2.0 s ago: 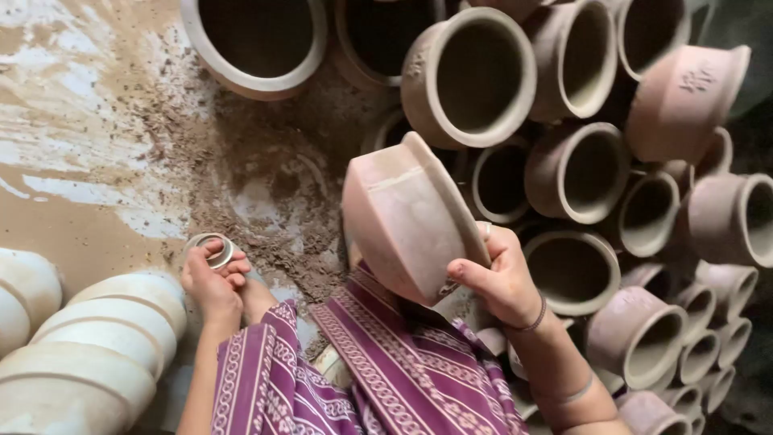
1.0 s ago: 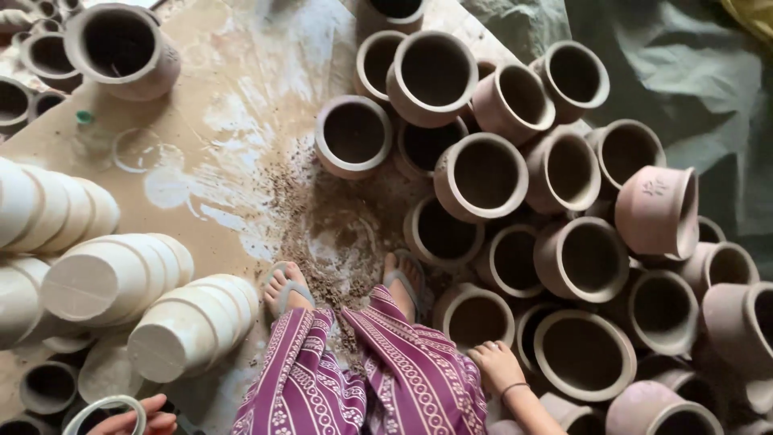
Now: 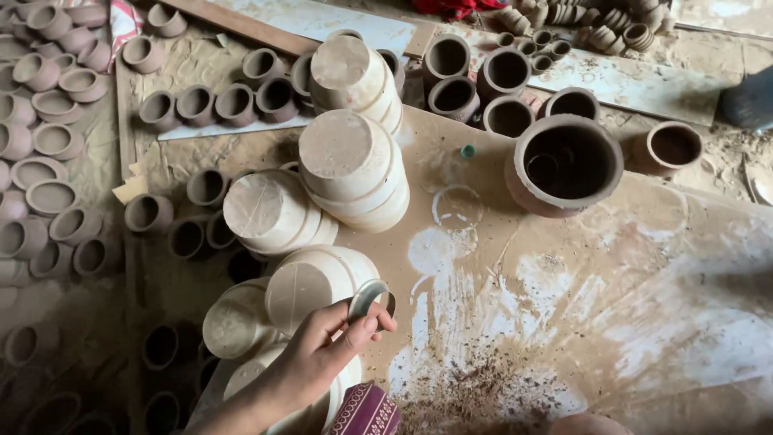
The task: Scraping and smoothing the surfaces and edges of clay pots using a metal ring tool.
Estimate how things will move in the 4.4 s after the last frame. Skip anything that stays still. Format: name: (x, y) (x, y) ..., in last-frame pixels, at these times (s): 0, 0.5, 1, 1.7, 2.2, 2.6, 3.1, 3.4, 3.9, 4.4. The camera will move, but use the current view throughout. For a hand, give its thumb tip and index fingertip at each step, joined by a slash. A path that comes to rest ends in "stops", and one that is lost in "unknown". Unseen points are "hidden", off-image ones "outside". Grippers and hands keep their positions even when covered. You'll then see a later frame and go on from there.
metal ring tool: (371, 302) (376, 345) (421, 378) outside (472, 417) (438, 389) (468, 385) (478, 391) (462, 374) (513, 426)
left hand: (373, 324)/(391, 334) (370, 376)/(388, 384) (416, 410)/(419, 431) outside outside/(478, 412) (439, 401)/(450, 383) (469, 388)/(490, 385) (481, 391)/(495, 395) (464, 378)/(482, 376) outside
right hand: (651, 273)/(662, 243) (475, 422)/(487, 409) outside (368, 385)/(377, 390) outside (405, 428)/(421, 418) (405, 412)/(420, 424) (404, 411)/(419, 424) (413, 420)/(417, 427) (406, 418)/(417, 423)

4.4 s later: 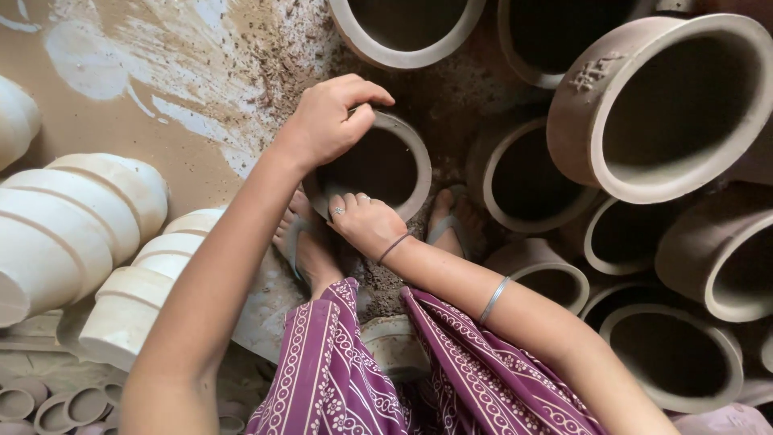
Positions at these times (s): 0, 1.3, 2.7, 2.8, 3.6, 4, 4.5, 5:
metal ring tool: (356, 111) (279, 152) (302, 155) (343, 132) (312, 175) (296, 182) (274, 171) (289, 176)
clay pot with embossed mark: (368, 167) (346, 170) (365, 182) (365, 183) (364, 191) (360, 188) (366, 166) (363, 181)
left hand: (366, 109)/(385, 100) (272, 154)/(277, 127) (305, 153)/(314, 129) (353, 126)/(367, 114) (327, 177)/(319, 144) (304, 173)/(301, 144) (265, 155)/(272, 133) (287, 176)/(299, 150)
right hand: (334, 221)/(344, 210) (322, 236)/(340, 223) (353, 232)/(357, 232) (355, 232)/(358, 232) (422, 226)/(395, 208) (349, 243)/(357, 239) (348, 229)/(378, 221) (385, 204)/(409, 222)

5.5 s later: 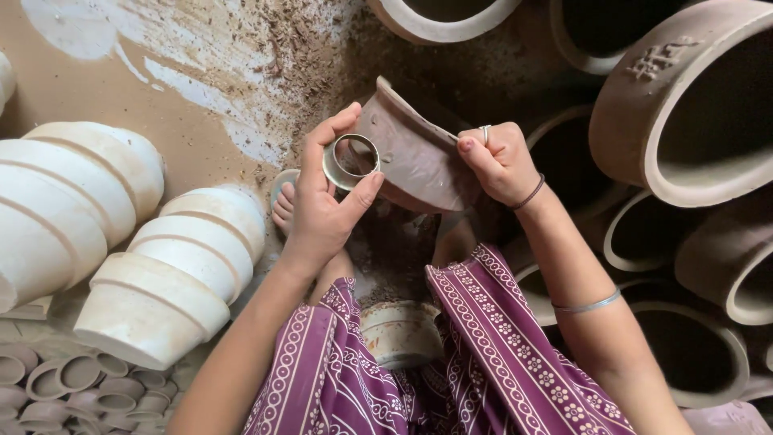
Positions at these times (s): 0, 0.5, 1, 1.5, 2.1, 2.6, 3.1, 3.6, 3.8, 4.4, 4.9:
metal ring tool: (353, 160) (362, 160) (418, 134) (462, 127) (484, 143) (314, 130) (309, 94) (381, 77) (387, 95) (400, 77) (349, 79)
clay pot with embossed mark: (417, 151) (419, 143) (442, 153) (459, 162) (440, 157) (404, 142) (402, 139) (409, 168) (411, 168) (417, 160) (414, 144)
left hand: (377, 178)/(348, 119) (387, 178)/(361, 127) (434, 159)/(425, 96) (464, 154)/(485, 96) (480, 167)/(506, 108) (316, 127)/(296, 94) (306, 115)/(298, 54) (380, 88)/(395, 36) (392, 76)/(420, 75) (420, 60)/(411, 63) (324, 43)/(369, 19)
right hand: (461, 137)/(487, 162) (473, 127)/(463, 140) (516, 116)/(476, 148) (506, 106)/(488, 152) (516, 111)/(473, 139) (428, 177)/(455, 193) (450, 182)/(457, 212) (480, 198)/(465, 198) (478, 190)/(473, 196) (499, 172)/(436, 160) (500, 100)/(418, 120)

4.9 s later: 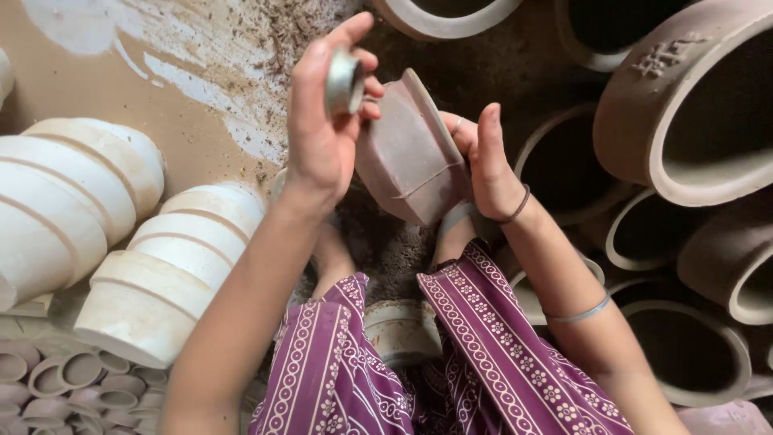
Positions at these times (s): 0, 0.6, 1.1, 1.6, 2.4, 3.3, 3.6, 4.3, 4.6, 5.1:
metal ring tool: (344, 83) (459, 164) (444, 152) (353, 195) (349, 171) (301, 112) (282, 89) (306, 107) (392, 202) (448, 199)
clay pot with embossed mark: (411, 147) (414, 118) (416, 114) (411, 133) (415, 141) (385, 166) (369, 182) (421, 173) (417, 160) (397, 148)
left hand: (318, 48)/(365, 21) (478, 177)/(480, 124) (463, 173)/(470, 114) (365, 218)/(349, 161) (367, 186)/(341, 134) (319, 125)/(344, 121) (274, 107)/(305, 76) (304, 131)/(303, 68) (428, 216)/(388, 142) (472, 229)/(477, 153)
right hand: (497, 104)/(415, 122) (550, 73)/(416, 103) (515, 74)/(417, 116) (478, 76)/(420, 98) (472, 77)/(436, 100) (402, 174)/(417, 199) (412, 219)/(415, 231) (464, 167)/(450, 189) (480, 174)/(447, 206) (535, 189)/(433, 194)

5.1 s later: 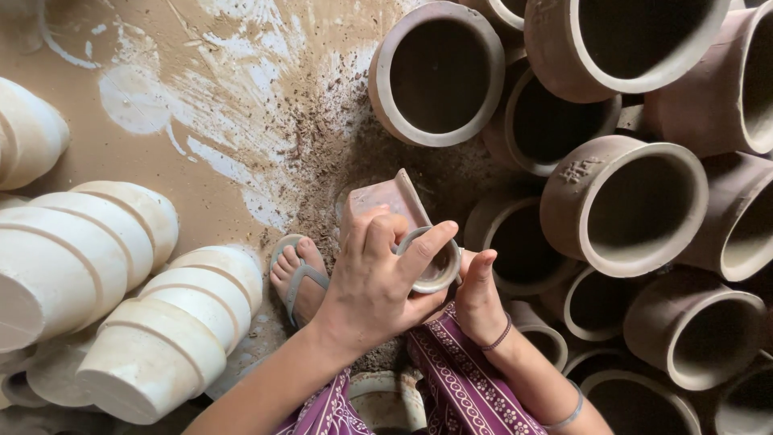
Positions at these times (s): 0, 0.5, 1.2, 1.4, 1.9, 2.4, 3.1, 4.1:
metal ring tool: (429, 259) (382, 276) (379, 263) (372, 254) (367, 261) (377, 274) (389, 273) (355, 272)
clay pot with embossed mark: (389, 224) (407, 236) (428, 241) (427, 239) (425, 240) (417, 245) (412, 247) (418, 255)
left hand: (447, 285)/(449, 225) (402, 289)/(395, 241) (391, 293)/(383, 229) (381, 283)/(378, 222) (373, 288)/(379, 235) (393, 297)/(361, 249) (404, 293)/(373, 249) (376, 299)/(343, 254)
right hand: (491, 254)/(416, 261) (483, 240)/(434, 256) (486, 228)/(446, 232) (494, 224)/(437, 225) (497, 226)/(451, 221) (508, 237)/(425, 246) (509, 248)/(420, 253) (533, 292)/(438, 294)

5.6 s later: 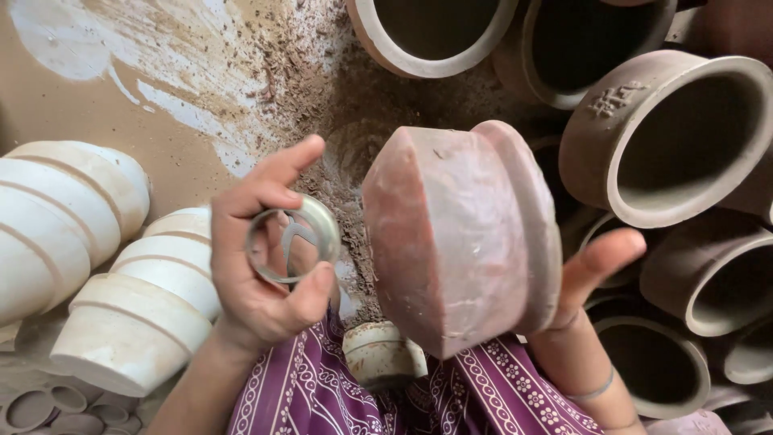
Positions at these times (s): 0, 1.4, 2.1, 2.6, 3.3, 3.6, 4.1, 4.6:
metal ring tool: (291, 242) (387, 274) (316, 239) (366, 209) (422, 175) (385, 205) (424, 157) (379, 97)
clay pot with embossed mark: (459, 236) (434, 211) (426, 204) (394, 155) (399, 136) (408, 146) (411, 141) (415, 151)
left hand: (328, 270)/(293, 201) (408, 293)/(409, 242) (341, 261)/(323, 196) (380, 218)/(374, 180) (440, 185)/(422, 142) (405, 210)/(393, 173) (443, 172)/(427, 124) (408, 116)/(387, 73)
right hand: (664, 235)/(466, 146) (569, 176)/(413, 168) (617, 224)/(428, 193) (478, 112)/(387, 145) (478, 102)/(395, 122) (489, 112)/(408, 117) (477, 115)/(421, 109) (478, 115)/(425, 113)

